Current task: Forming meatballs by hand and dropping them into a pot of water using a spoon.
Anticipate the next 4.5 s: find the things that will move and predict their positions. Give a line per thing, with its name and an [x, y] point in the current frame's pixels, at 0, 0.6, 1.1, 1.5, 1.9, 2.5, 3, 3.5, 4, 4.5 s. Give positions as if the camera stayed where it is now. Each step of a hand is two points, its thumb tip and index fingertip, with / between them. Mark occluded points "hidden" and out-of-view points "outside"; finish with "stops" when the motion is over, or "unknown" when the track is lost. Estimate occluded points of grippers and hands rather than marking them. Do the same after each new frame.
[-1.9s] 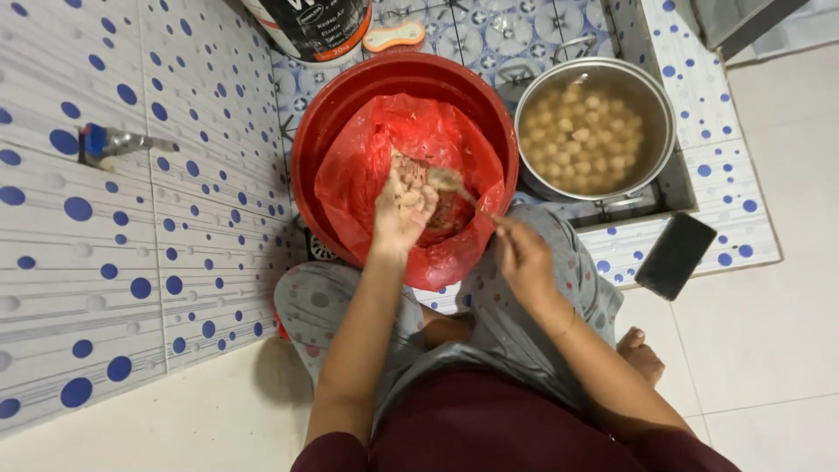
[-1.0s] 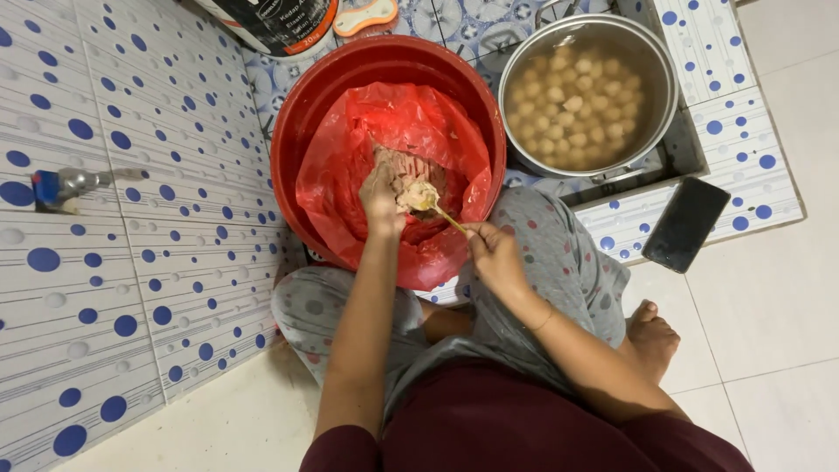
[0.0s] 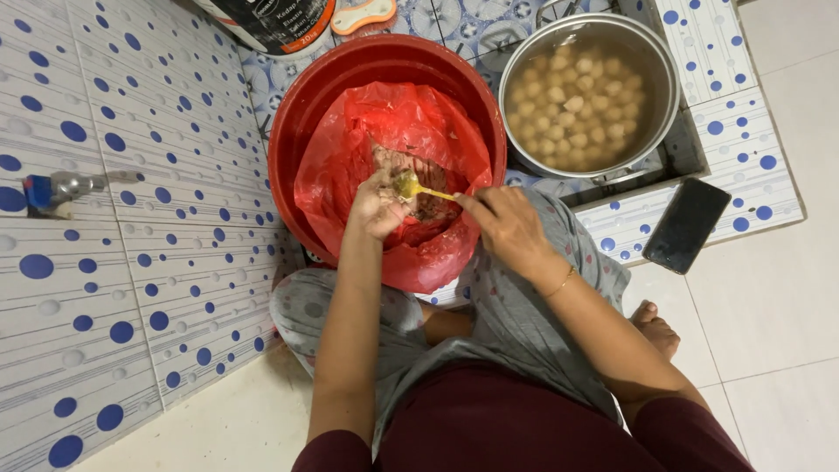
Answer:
gold metal spoon: [430, 191] [434, 204] [426, 212] [420, 207] [445, 198] [466, 175] [469, 168] stops
left hand: [392, 172]/[399, 174] [387, 159]/[396, 168] [385, 169]/[384, 176] [388, 177]/[406, 182] [382, 171]/[379, 177] [436, 187]/[412, 187] [430, 182]/[420, 173] [404, 194]/[398, 189] [431, 188]/[419, 183] [421, 176]/[417, 173]
right hand: [478, 208]/[461, 200] [459, 221]/[450, 215] [456, 244]/[438, 227] [470, 230]/[449, 219] [495, 218]/[475, 207] [490, 212]/[485, 197] [488, 207]/[485, 190] stops

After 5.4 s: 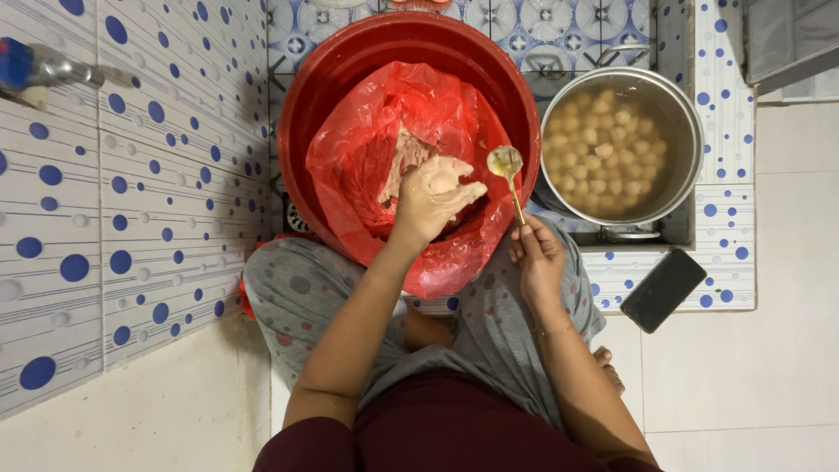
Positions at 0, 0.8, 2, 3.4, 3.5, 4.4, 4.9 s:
gold metal spoon: [511, 187] [484, 191] [691, 134] [576, 190] [574, 190] [648, 168] [567, 173]
lump of pale meat paste: [443, 177] [446, 189] [428, 172] [434, 190] [428, 195] [441, 189] [444, 183]
left hand: [481, 180]/[472, 167] [482, 187]/[467, 192] [437, 196]/[432, 196] [425, 177]/[427, 167] [426, 181]/[427, 172] [438, 162]/[432, 159] [463, 171]/[450, 153]
right hand: [524, 226]/[520, 211] [518, 233]/[511, 223] [695, 164]/[693, 160] [582, 227]/[575, 217] [581, 227]/[575, 218] [648, 206]/[632, 209] [570, 212]/[565, 198]

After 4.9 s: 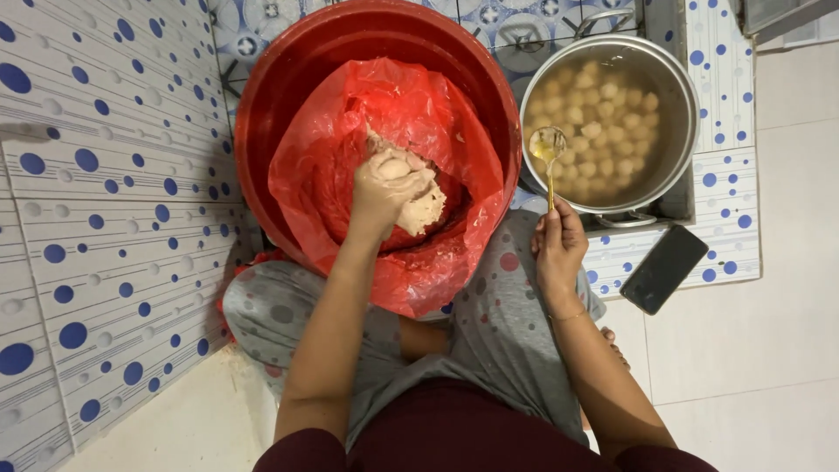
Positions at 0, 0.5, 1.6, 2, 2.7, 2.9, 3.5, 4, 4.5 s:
gold metal spoon: [549, 169] [549, 169] [546, 170] [548, 168] [547, 169] [550, 167] [469, 163] [456, 182] [498, 192]
lump of pale meat paste: [416, 198] [409, 185] [404, 177] [412, 184] [415, 175] [413, 183] [421, 178] [427, 183] [408, 175]
pale round meatball: hidden hidden hidden [405, 167] [414, 164] [409, 165] [423, 171] [424, 171] [474, 170]
left hand: [435, 182]/[419, 164] [414, 165]/[426, 169] [440, 170]/[431, 155] [437, 175]/[427, 178] [451, 170]/[442, 162] [439, 167]/[425, 176] [462, 175]/[449, 160] [457, 172]/[447, 173] [421, 194]/[422, 193]
right hand: [556, 211]/[550, 196] [555, 211]/[550, 195] [553, 211]/[548, 195] [554, 210]/[550, 193] [553, 209]/[549, 194] [557, 209]/[551, 193] [515, 214]/[499, 194] [496, 226]/[478, 207] [533, 221]/[529, 228]

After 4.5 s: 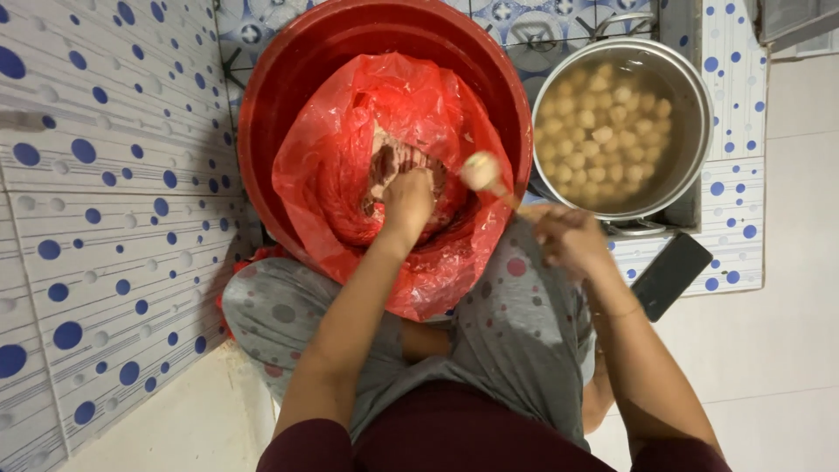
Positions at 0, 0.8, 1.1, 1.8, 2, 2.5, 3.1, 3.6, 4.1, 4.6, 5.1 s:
gold metal spoon: [503, 194] [670, 93] [568, 194] [568, 186] [566, 183] [568, 184] stops
lump of pale meat paste: [410, 173] [409, 173] [402, 171] [422, 190] [409, 185] [400, 198] [423, 200] [431, 213] [424, 198] [435, 202] [434, 196]
left hand: [424, 193]/[425, 192] [429, 186]/[411, 172] [425, 206]/[419, 163] [436, 214]/[430, 190] [414, 185]/[417, 186] [417, 177]/[403, 167] [425, 185]/[422, 170] [453, 196]/[433, 196] [454, 186]/[442, 167] [466, 195]/[439, 200] [465, 193]/[456, 172]
right hand: [538, 225]/[534, 232] [680, 135]/[676, 120] [580, 235]/[568, 226] [578, 227]/[572, 212] stops

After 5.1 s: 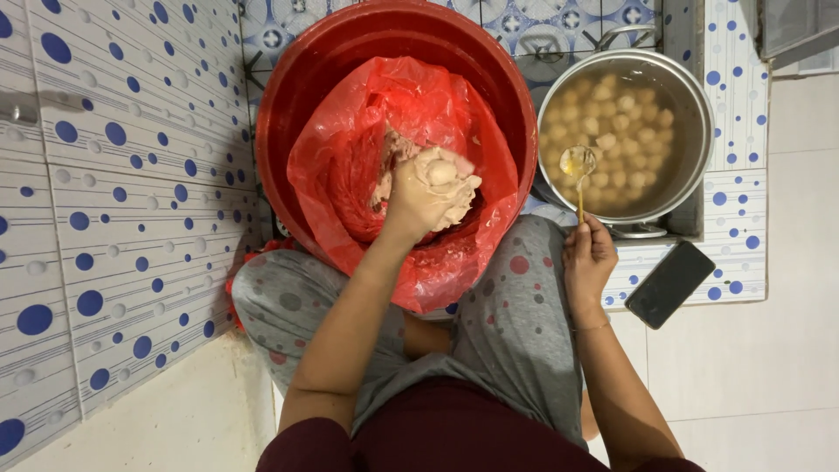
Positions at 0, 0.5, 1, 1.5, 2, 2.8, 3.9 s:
gold metal spoon: [579, 185] [549, 155] [482, 152] [492, 136] [486, 154] [491, 196] [581, 179]
lump of pale meat paste: [444, 187] [438, 176] [438, 170] [435, 164] [441, 167] [423, 178] [412, 178]
pale round meatball: [442, 172] [441, 165] [439, 159] [440, 157] [441, 156] [465, 177] hidden
left hand: [474, 185]/[466, 165] [455, 147]/[454, 165] [468, 166]/[455, 162] [454, 154]/[453, 156] [476, 166]/[461, 152] [451, 191]/[453, 177] [421, 203]/[420, 211]
right hand: [586, 225]/[582, 213] [570, 207]/[562, 191] [519, 202]/[507, 185] [527, 188]/[512, 168] [523, 202]/[513, 186] [523, 219]/[512, 216] [587, 221]/[580, 221]

